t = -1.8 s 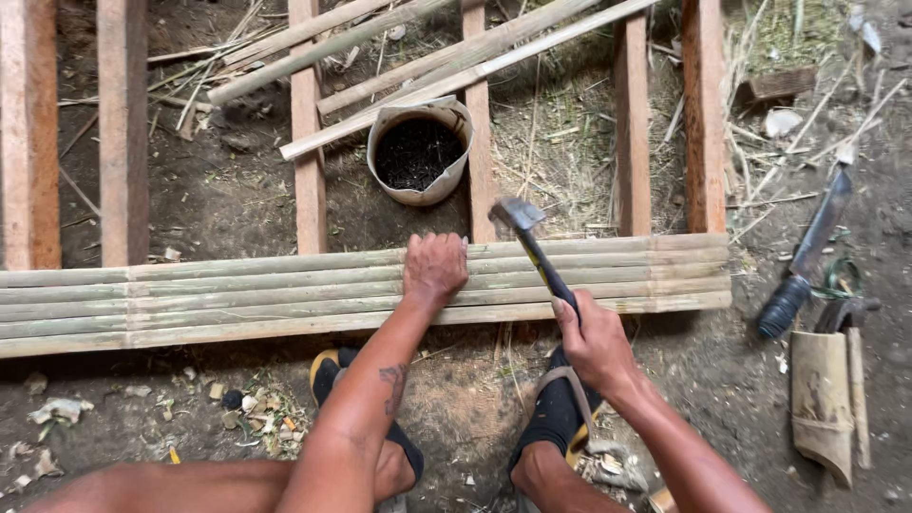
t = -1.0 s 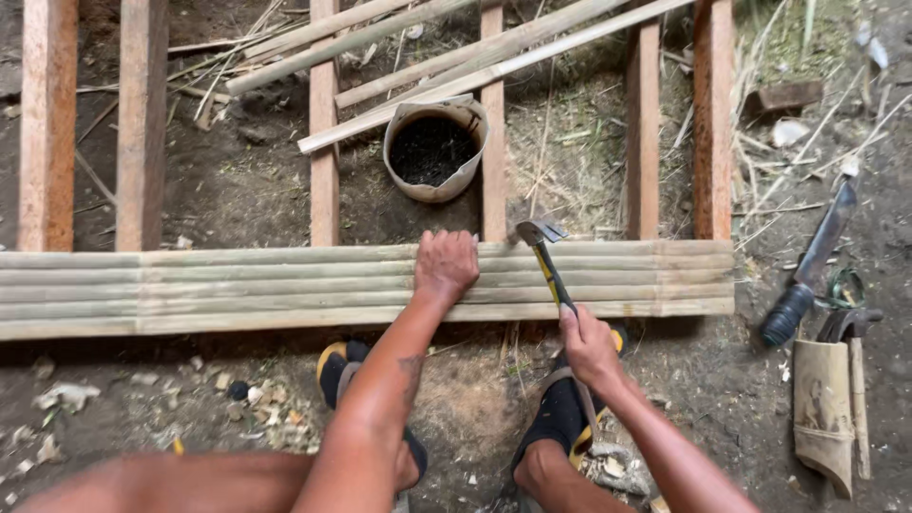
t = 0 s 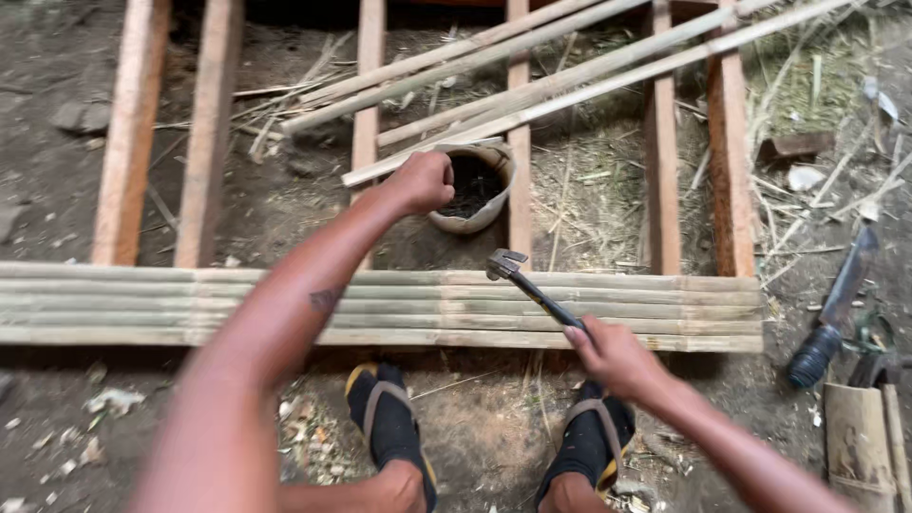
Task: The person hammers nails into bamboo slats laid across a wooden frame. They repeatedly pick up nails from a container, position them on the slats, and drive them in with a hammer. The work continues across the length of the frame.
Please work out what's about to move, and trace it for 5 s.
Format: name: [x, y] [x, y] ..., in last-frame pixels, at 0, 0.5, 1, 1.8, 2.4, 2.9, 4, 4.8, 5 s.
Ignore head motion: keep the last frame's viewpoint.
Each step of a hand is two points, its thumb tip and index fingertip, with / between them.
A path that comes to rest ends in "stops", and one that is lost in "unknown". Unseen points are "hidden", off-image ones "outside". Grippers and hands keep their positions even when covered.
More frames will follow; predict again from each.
claw hammer with yellow and black handle: [542, 299] [396, 313] [378, 299] [364, 306] [368, 266] [415, 287] [440, 321] [295, 304] [240, 302]
left hand: [450, 192]/[447, 186] [329, 261]/[337, 262] [342, 265]/[347, 257] [323, 271]/[320, 256] [323, 272]/[321, 255] [325, 266]/[317, 252] [460, 175]/[464, 174] [182, 272]/[196, 278] [149, 285]/[145, 277]
right hand: [567, 326]/[583, 337] [411, 339]/[432, 352] [383, 338]/[400, 356] [367, 327]/[383, 327] [376, 303]/[388, 321] [417, 326]/[431, 344] [439, 334]/[446, 347] [308, 338]/[331, 341] [254, 332]/[280, 330]

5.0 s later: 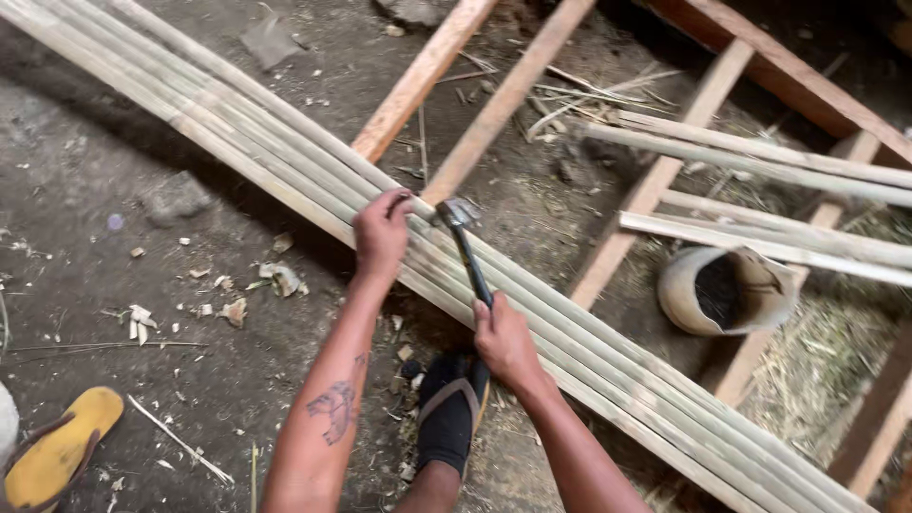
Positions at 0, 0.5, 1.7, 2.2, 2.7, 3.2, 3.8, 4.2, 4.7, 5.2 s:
claw hammer with yellow and black handle: [473, 266] [481, 229] [517, 282] [546, 338] [542, 306] [528, 290] [391, 173] [393, 182] [405, 184] [398, 200]
left hand: [405, 202]/[404, 193] [421, 196]/[422, 196] [400, 187]/[401, 163] [698, 292]/[701, 293] [696, 286]/[686, 283] [464, 186]/[461, 189] [338, 149]/[339, 145] [334, 150]/[339, 142] [317, 158]/[325, 130] [316, 158]/[325, 126]
right hand: [475, 302]/[488, 310] [480, 270]/[485, 290] [525, 312]/[530, 334] [550, 353]/[548, 365] [555, 357]/[551, 364] [530, 321]/[532, 344] [402, 211]/[417, 245] [398, 206]/[413, 234] [391, 193]/[397, 212] [405, 222]/[425, 244]

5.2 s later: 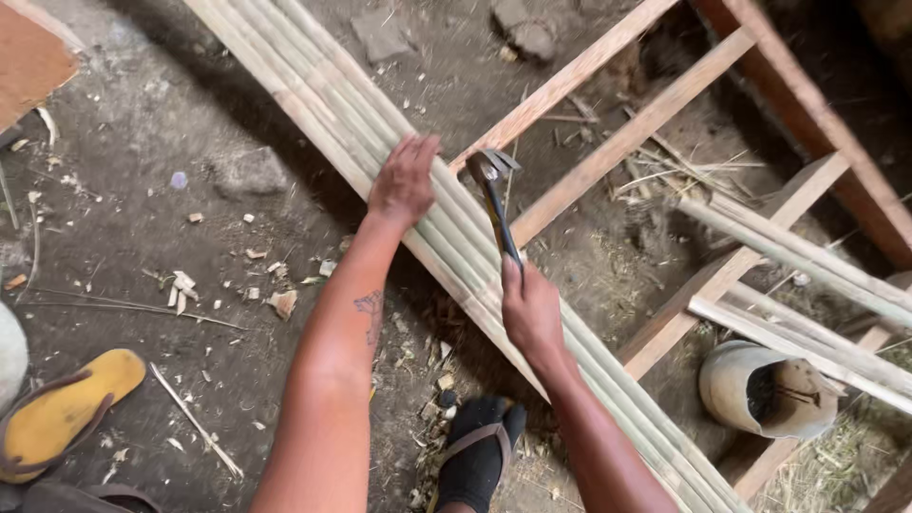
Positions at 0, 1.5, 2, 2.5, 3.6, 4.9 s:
claw hammer with yellow and black handle: [502, 228] [638, 412] stops
long greenish bamboo slat: [834, 339] outside outside outside [878, 383] outside
pale whitish bamboo slat: [801, 353] outside outside outside [850, 388] outside
left hand: [421, 155]/[441, 127] [750, 338]/[729, 327] [755, 337]/[716, 333] [752, 340]/[714, 341] [707, 330]/[722, 316] [678, 303]/[685, 299]
right hand: [509, 256]/[515, 280] [738, 438]/[749, 429] [719, 445]/[716, 433] [718, 462]/[714, 435] [728, 412]/[739, 403] [701, 415]/[706, 413]

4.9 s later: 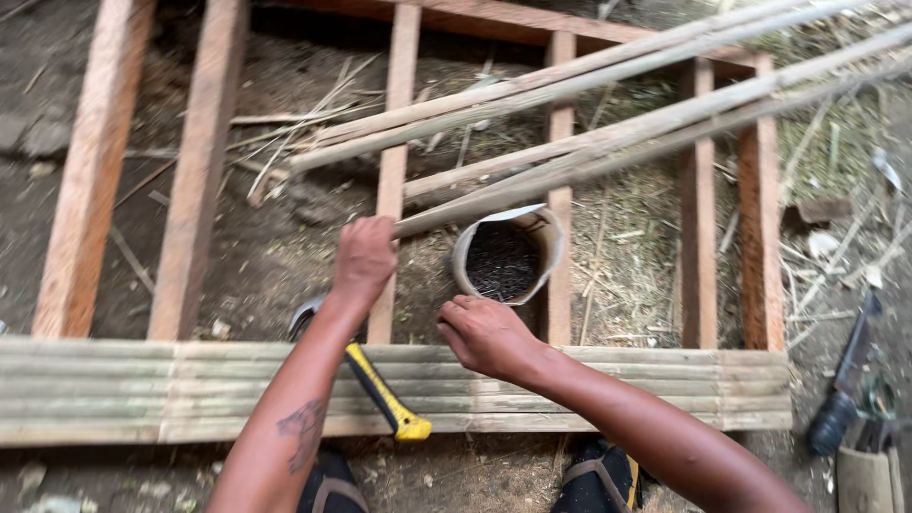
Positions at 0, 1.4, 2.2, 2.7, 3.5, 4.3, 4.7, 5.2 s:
claw hammer with yellow and black handle: [368, 378] [368, 378] [368, 378] [368, 378] [368, 378] [368, 378] [368, 378] [347, 335]
long greenish bamboo slat: [656, 138] [612, 151] [648, 121] [564, 185] [371, 198] [264, 273] [263, 341] [290, 374]
pale whitish bamboo slat: [648, 152] [618, 160] [643, 129] [625, 162] [601, 174] stops
tan bamboo slat: [627, 131] [627, 131] [610, 109] [598, 154] stops
left hand: [387, 240]/[390, 230] [412, 222]/[382, 241] [456, 154]/[453, 165] [339, 252]/[317, 236] [269, 220]/[260, 237] [279, 249]/[272, 275] [268, 344]/[272, 324] [285, 380]/[307, 366]
right hand: [441, 329]/[447, 322] [506, 208]/[508, 207] [512, 214]/[518, 198] [545, 196]/[556, 186] [616, 184]/[638, 112] [426, 261]/[403, 196] [372, 368]/[376, 334] [342, 344]/[371, 331]

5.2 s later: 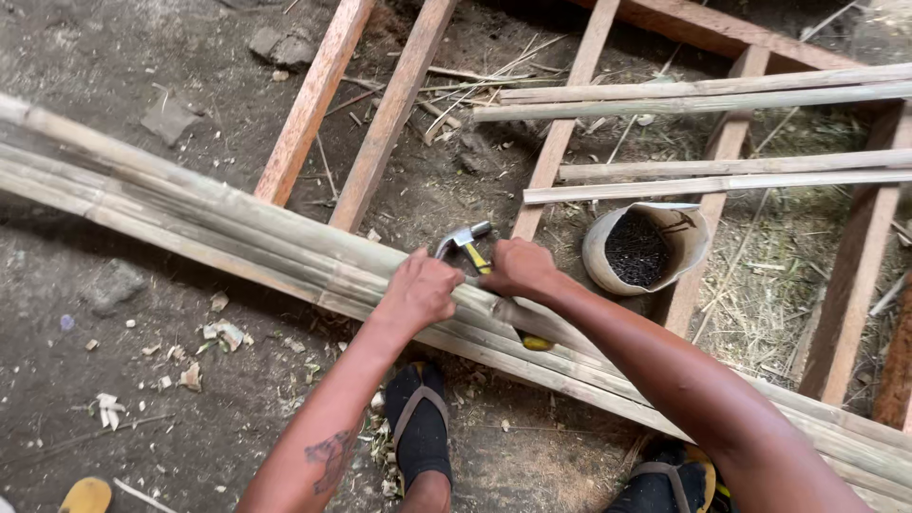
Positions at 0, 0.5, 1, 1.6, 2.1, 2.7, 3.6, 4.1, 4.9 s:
claw hammer with yellow and black handle: [487, 274] [612, 162] [807, 343] [895, 437] outside [885, 453] outside outside outside
long greenish bamboo slat: [442, 285] [478, 271] [539, 292] [539, 292] [648, 316] [621, 328] [623, 327] [623, 317] [602, 321]
left hand: [437, 288]/[455, 283] [415, 251]/[415, 222] [644, 264]/[646, 261] [781, 317]/[765, 303] [766, 348]/[737, 343] [727, 335]/[708, 331] [871, 418]/[874, 418] [861, 424]/[864, 421] [832, 425]/[801, 404]
right hand: [483, 279]/[507, 277] [618, 176]/[608, 196] [777, 341]/[773, 362] [867, 424]/[862, 436] outside [858, 436]/[860, 442] outside outside outside

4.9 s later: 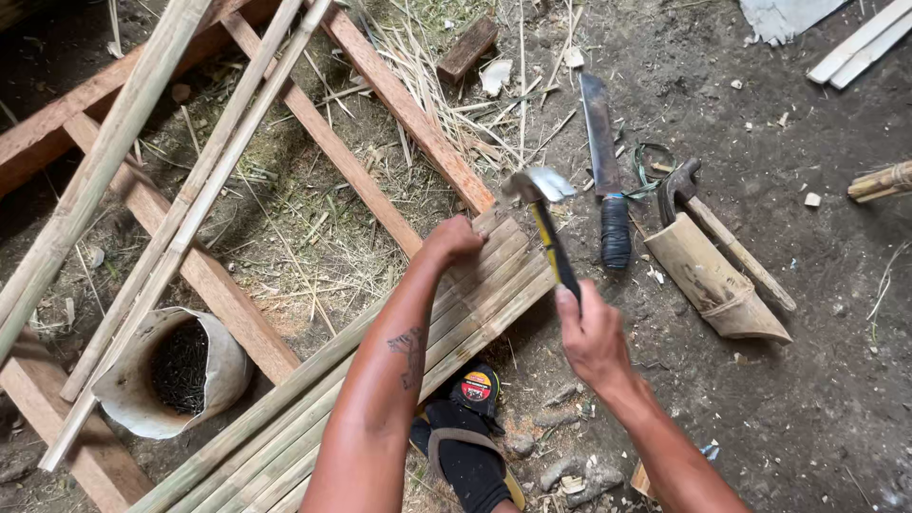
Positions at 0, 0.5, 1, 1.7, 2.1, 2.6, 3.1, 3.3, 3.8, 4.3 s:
claw hammer with yellow and black handle: [554, 251] [647, 271] [534, 253] [310, 352] [340, 351] [455, 319] [504, 297] [507, 294] [496, 297] [526, 287]
long greenish bamboo slat: [328, 353] [311, 371] [301, 370] [267, 406] [267, 406] [267, 406] [280, 395] [274, 398] [275, 398] [275, 406]
left hand: [487, 230]/[467, 235] [487, 233]/[470, 235] [489, 222]/[473, 224] [213, 361]/[201, 349] [182, 358]/[180, 356] [363, 285]/[348, 269] [426, 263]/[427, 258] [424, 261]/[426, 257] [404, 271]/[397, 305] [395, 267]/[396, 304]
right hand: [564, 294]/[563, 309] [606, 305]/[595, 298] [541, 284]/[549, 293] [335, 375]/[362, 372] [362, 378]/[395, 387] [471, 353]/[488, 357] [522, 335]/[526, 358] [516, 338]/[518, 352] [515, 349]/[522, 362] [513, 349]/[518, 345]

